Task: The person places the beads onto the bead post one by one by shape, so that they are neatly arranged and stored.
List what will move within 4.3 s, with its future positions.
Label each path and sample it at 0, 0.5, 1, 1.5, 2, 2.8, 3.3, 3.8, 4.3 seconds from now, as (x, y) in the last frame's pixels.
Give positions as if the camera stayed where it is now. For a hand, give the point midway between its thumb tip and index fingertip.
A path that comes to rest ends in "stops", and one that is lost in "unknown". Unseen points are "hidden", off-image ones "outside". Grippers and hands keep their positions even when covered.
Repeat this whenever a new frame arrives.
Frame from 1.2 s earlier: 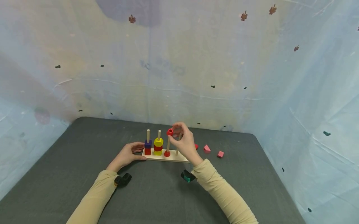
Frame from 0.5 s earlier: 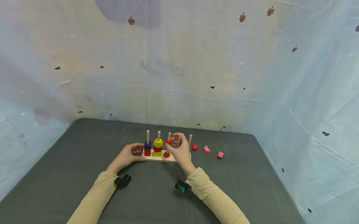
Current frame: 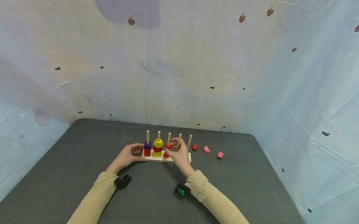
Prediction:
right hand: (166, 145) (164, 150) (164, 152) (167, 153) (178, 160) (198, 151) (194, 149) (192, 150) (192, 152)

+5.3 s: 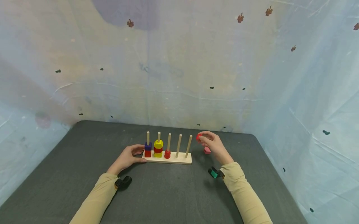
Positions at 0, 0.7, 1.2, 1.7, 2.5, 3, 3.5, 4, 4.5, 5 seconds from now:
red round bead: (199, 137) (187, 125) (172, 130) (170, 131) (170, 133) (169, 134) (169, 137) (168, 142) (168, 147) (168, 149)
right hand: (196, 136) (185, 125) (169, 131) (167, 132) (167, 134) (166, 135) (166, 137) (166, 143) (166, 147) (165, 149)

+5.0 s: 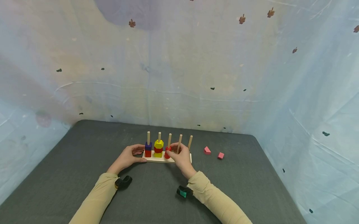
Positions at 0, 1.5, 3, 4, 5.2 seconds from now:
pink trapezoid bead: (220, 156) (220, 156) (220, 157) (219, 150) (187, 130)
right hand: (166, 150) (175, 155) (218, 156) (217, 149) (186, 131)

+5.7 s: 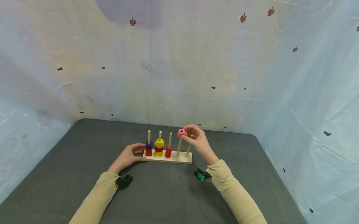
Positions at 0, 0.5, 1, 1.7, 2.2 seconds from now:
pink trapezoid bead: (182, 133) (180, 138) (179, 146) (178, 153) (177, 154)
right hand: (181, 133) (179, 138) (177, 147) (177, 154) (179, 151)

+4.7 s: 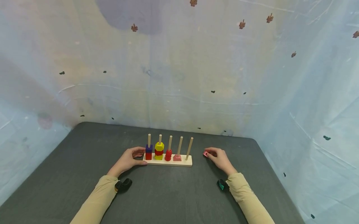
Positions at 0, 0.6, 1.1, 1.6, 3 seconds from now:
pink trapezoid bead: (206, 154) (206, 154) (207, 148) (204, 133) (179, 146)
right hand: (204, 152) (203, 155) (205, 149) (203, 135) (178, 147)

